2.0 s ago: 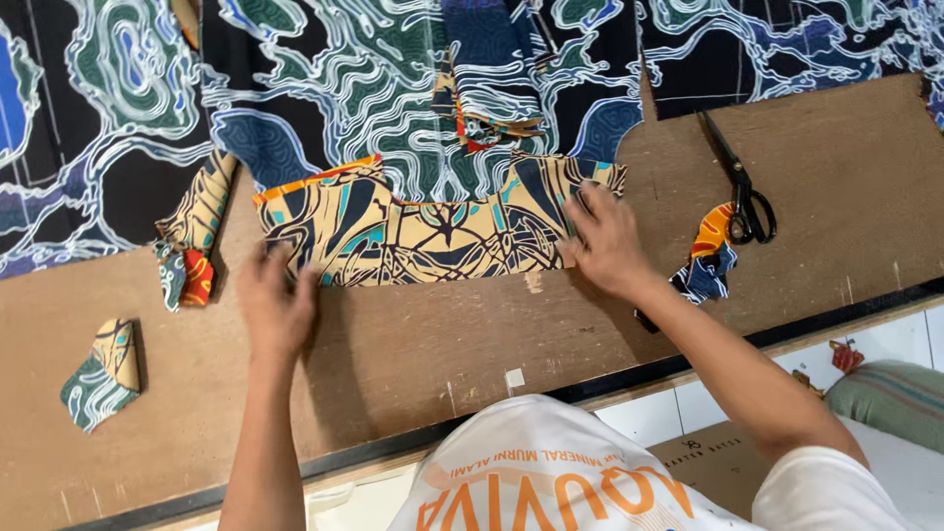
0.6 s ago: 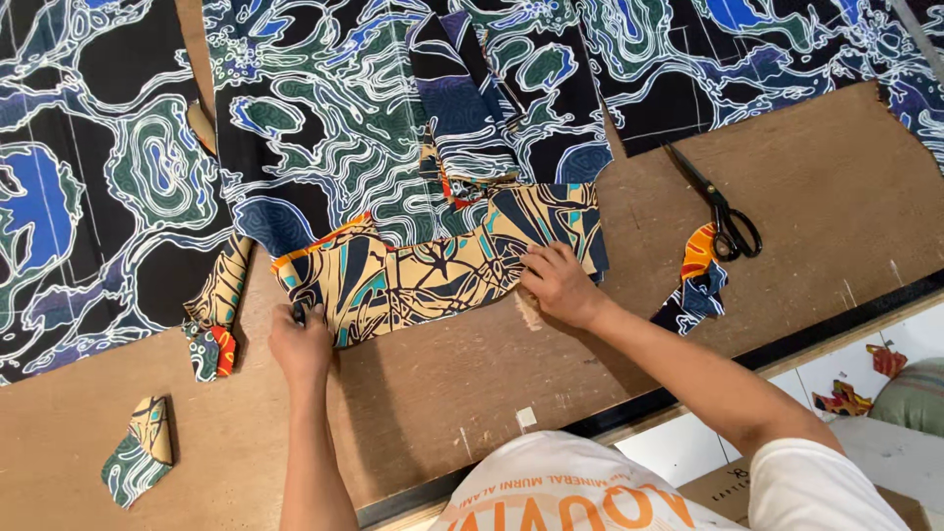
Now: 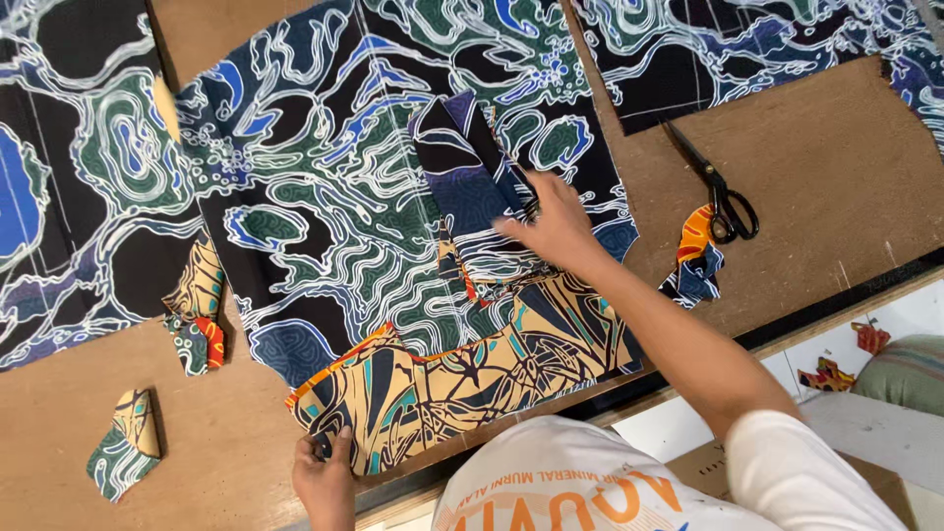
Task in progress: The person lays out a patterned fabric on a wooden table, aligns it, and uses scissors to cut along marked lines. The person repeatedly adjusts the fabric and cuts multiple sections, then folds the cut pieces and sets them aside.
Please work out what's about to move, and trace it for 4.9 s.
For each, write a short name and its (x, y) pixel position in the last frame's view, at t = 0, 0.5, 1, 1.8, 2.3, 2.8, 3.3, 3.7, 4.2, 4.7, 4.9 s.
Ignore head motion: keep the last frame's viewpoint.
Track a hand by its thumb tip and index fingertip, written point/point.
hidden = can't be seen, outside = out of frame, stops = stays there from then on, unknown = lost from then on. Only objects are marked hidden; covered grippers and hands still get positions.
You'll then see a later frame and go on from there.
large cut batik panel with tan reverse: (413, 221) (410, 229) (415, 230) (401, 222) (401, 222) (401, 222) (420, 229) (404, 236) (411, 339) (409, 299) (411, 296)
folded bundle of navy fabric pieces: (475, 192) (466, 190) (514, 173) (658, 151) (729, 163) (817, 191) (762, 247) stops
left hand: (344, 430)/(334, 431) (343, 423)/(332, 422) (355, 444)/(341, 435) (544, 180)/(542, 116) (634, 199)/(642, 189) (664, 333)/(685, 286) (400, 468)/(377, 424) (341, 474)/(343, 444) (262, 443)/(271, 431) (340, 329)/(317, 299) (332, 334)/(308, 311)
right hand: (497, 231)/(528, 177) (460, 199)/(496, 173) (524, 191)/(521, 165) (658, 194)/(655, 153) (727, 205)/(738, 162) (814, 214)/(852, 178) (599, 351)/(580, 335) (604, 351)/(586, 347) (590, 328)/(579, 317) (460, 325)/(466, 275) (457, 327)/(464, 279)

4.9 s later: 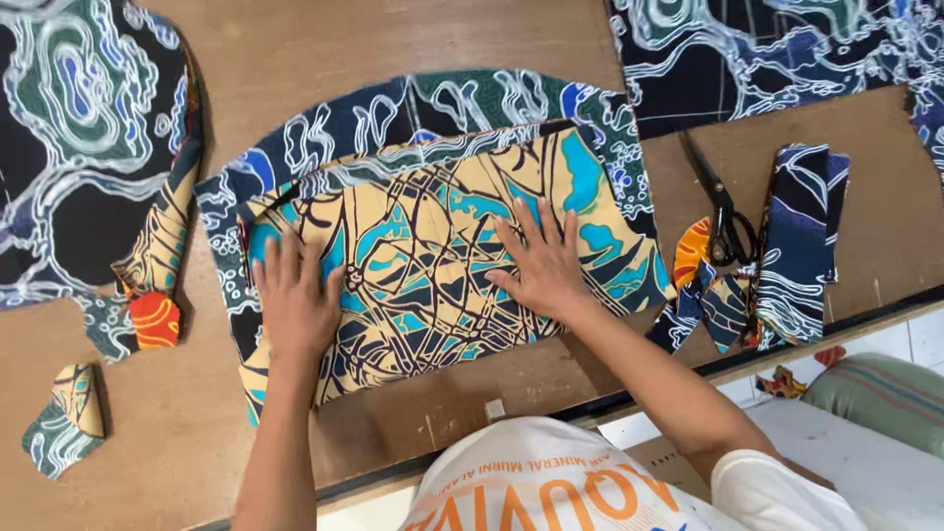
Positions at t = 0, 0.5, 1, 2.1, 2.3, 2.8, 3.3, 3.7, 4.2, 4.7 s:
large cut batik panel with tan reverse: (435, 236) (451, 244) (524, 212) (511, 212) (511, 211) (496, 204) (489, 201) (498, 224) stops
folded bundle of navy fabric pieces: (797, 243) (797, 243) (797, 243) (932, 260) outside (542, 196) (528, 203) stops
black tailor's scissors: (721, 204) (721, 204) (721, 204) (721, 204) (721, 204) (721, 204) (721, 204) (773, 246) (807, 289) (807, 244)
left hand: (337, 270)/(310, 239) (305, 366)/(293, 362) (571, 346)/(539, 284) (551, 331)/(523, 279) (553, 334)/(524, 281) (522, 338)/(519, 277) (507, 334)/(520, 279) (596, 326)/(609, 292) (878, 238)/(873, 223) (855, 192)/(860, 163)
right hand: (488, 276)/(500, 220) (429, 393)/(414, 335) (517, 412)/(516, 389) (921, 279)/outside outside (564, 224)/(613, 170) (803, 311)/(816, 298) (826, 312)/(838, 295) (878, 320)/(868, 328) (887, 251)/(859, 266)

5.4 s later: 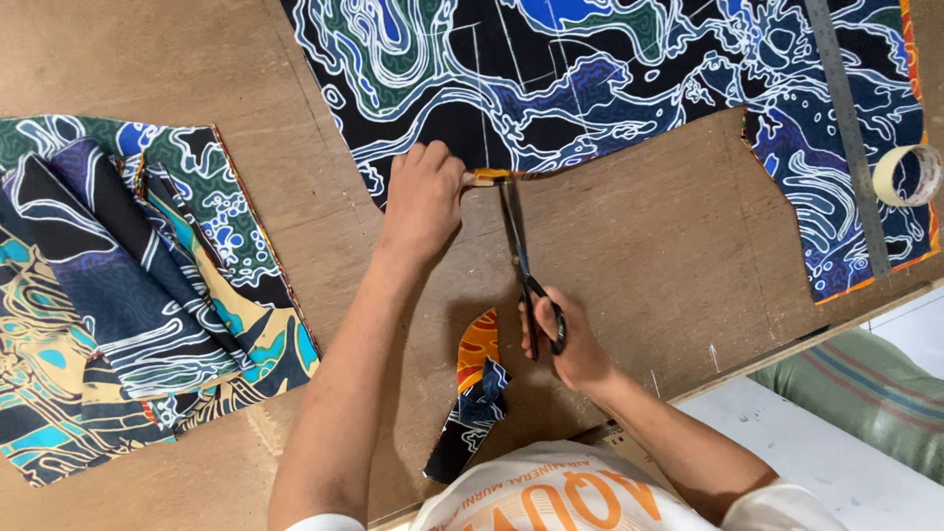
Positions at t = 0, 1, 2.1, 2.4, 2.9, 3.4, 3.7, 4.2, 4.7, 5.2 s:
black tailor's scissors: (527, 273) (506, 271) (503, 239) (498, 225) (495, 197) (494, 172) (491, 147) (490, 145) (508, 123) (497, 98)
left hand: (471, 178)/(461, 181) (467, 198)/(479, 169) (461, 202)/(477, 168) (462, 202)/(476, 168) (469, 201)/(475, 167) (462, 202)/(473, 166) (463, 205)/(472, 168) (462, 201)/(474, 169) (464, 196)/(474, 166) (466, 192)/(475, 163)
right hand: (544, 303)/(523, 313) (511, 289)/(506, 303) (499, 248)/(498, 274) (493, 234)/(492, 260) (489, 196)/(486, 225) (487, 168)/(490, 197) (488, 139)/(491, 175) (487, 130)/(492, 165) (513, 88)/(522, 131) (502, 57)/(522, 103)

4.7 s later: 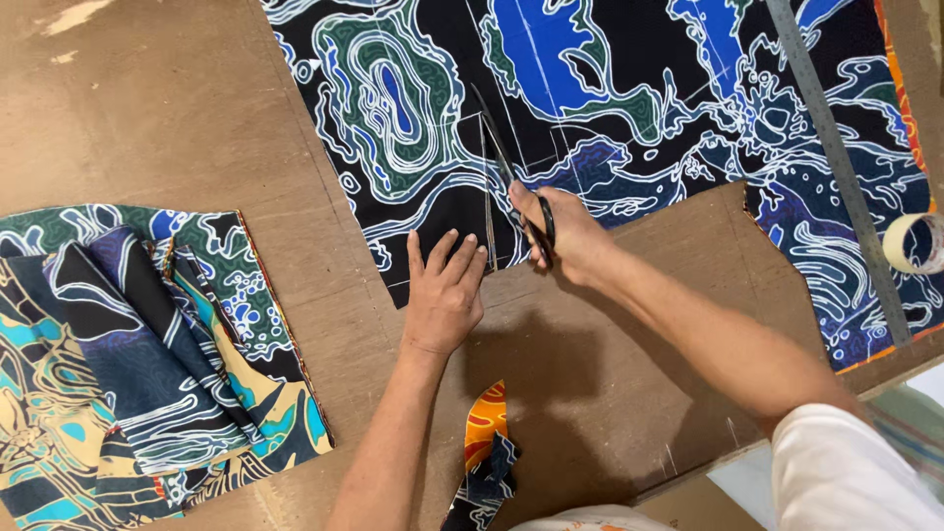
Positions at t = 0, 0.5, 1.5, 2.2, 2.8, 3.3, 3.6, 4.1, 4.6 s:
black tailor's scissors: (516, 189) (510, 159) (468, 76) (456, 58) (460, 19) outside outside outside outside
right hand: (517, 184)/(527, 219) (506, 157)/(526, 194) (466, 76)/(491, 127) (448, 45)/(475, 94) (459, 7)/(485, 62) outside/(492, 35) outside/(472, 15) outside outside

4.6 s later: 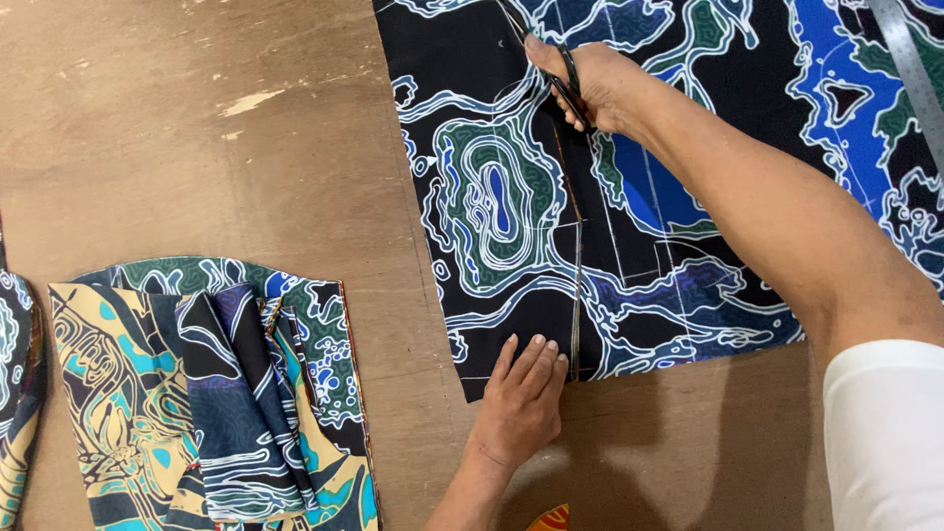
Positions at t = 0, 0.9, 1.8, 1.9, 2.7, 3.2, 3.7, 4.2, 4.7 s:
black tailor's scissors: (540, 52) (534, 38) (618, 125) (646, 192) (654, 379) (650, 373) (620, 373) (593, 373) (568, 372)
left hand: (550, 385)/(563, 357) (548, 383)/(561, 356) (554, 388)/(560, 359) (555, 389)/(558, 366) (554, 408)/(557, 389) (551, 402)/(553, 389) (546, 402)/(550, 388) stops
right hand: (530, 46)/(556, 93) (503, 12)/(531, 61) (611, 136)/(643, 171) (663, 213)/(701, 238) (689, 423)/(716, 394) (683, 414)/(717, 382) (659, 417)/(691, 377) (627, 420)/(659, 384) (598, 418)/(635, 379)

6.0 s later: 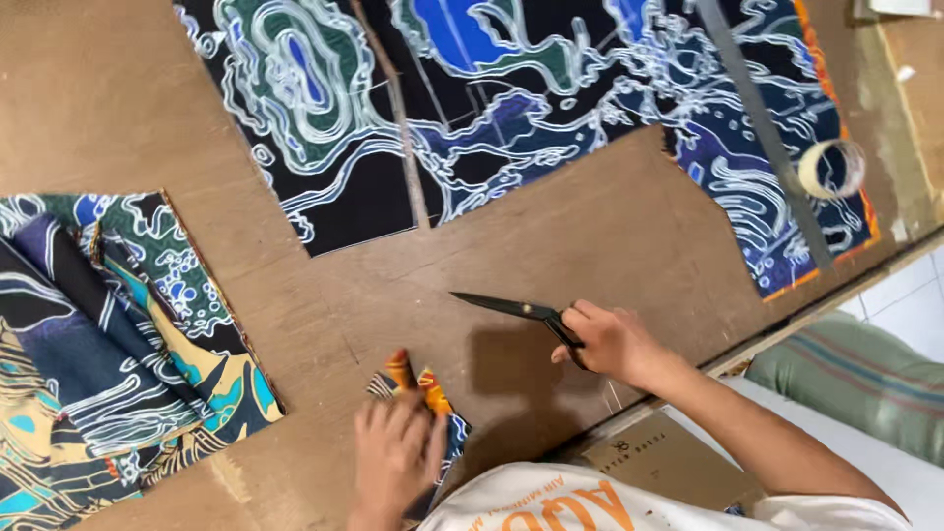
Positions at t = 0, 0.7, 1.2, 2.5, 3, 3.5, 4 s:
chalk-marked black and blue batik sheet: (531, 89) (539, 102) (527, 110) (509, 110) (517, 101) (502, 109) (501, 107)
left hand: (440, 410)/(432, 397) (497, 226)/(493, 220) (481, 209)/(479, 207) (486, 191)/(485, 190) (486, 182)/(484, 183) (474, 176)/(472, 172) (473, 178)/(475, 173)
right hand: (552, 358)/(574, 330) (588, 193)/(582, 172) (570, 172)/(573, 169) (568, 156)/(563, 159) (565, 157)/(563, 154) stops

